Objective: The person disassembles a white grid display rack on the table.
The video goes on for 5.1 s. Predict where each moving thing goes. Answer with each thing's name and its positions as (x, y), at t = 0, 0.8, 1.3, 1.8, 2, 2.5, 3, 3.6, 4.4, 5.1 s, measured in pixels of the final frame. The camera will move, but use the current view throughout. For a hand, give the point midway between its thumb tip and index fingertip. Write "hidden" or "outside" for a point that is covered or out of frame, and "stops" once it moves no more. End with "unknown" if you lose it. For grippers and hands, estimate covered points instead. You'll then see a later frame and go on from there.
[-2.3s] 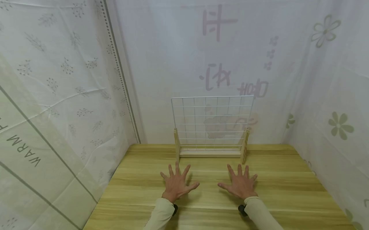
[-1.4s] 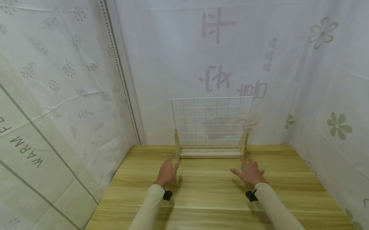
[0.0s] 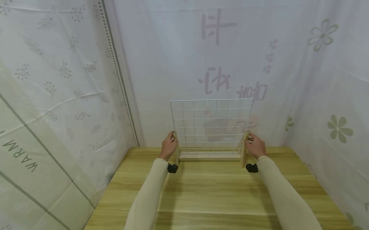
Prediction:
white wire grid panel: (211, 129) (209, 132) (205, 136) (201, 137) (200, 138) (197, 140) (194, 141) stops
wooden rack stand: (210, 156) (208, 160) (205, 164) (202, 166) (201, 167) (200, 169) (197, 170) stops
left hand: (171, 134) (168, 140) (165, 149) (162, 155) (160, 157) (159, 162) (157, 167) stops
right hand: (245, 136) (245, 136) (238, 138) (232, 139) (229, 138) (224, 138) (219, 140) (215, 144) (200, 147) (198, 148)

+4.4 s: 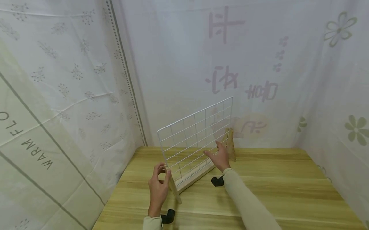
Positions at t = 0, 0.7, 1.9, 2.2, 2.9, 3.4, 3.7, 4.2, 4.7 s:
white wire grid panel: (201, 142) (201, 143) (202, 141) (201, 141) (201, 133) (197, 124) (197, 118) (203, 109) (214, 119)
right hand: (207, 147) (205, 149) (205, 148) (206, 149) (207, 141) (206, 131) (206, 128) (213, 121) (225, 131)

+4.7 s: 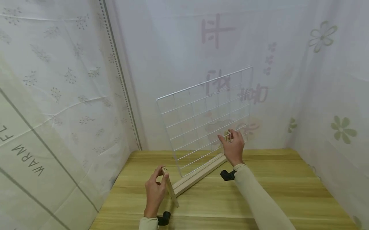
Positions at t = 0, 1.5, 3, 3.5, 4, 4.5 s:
white wire grid panel: (209, 121) (235, 149) (246, 163) (246, 165) (248, 167) (248, 169)
wooden rack stand: (202, 174) (201, 173) (194, 176) stops
left hand: (162, 171) (163, 174) (167, 191) (171, 194) (176, 195) (180, 196)
right hand: (219, 133) (242, 161) (256, 179) (256, 182) stops

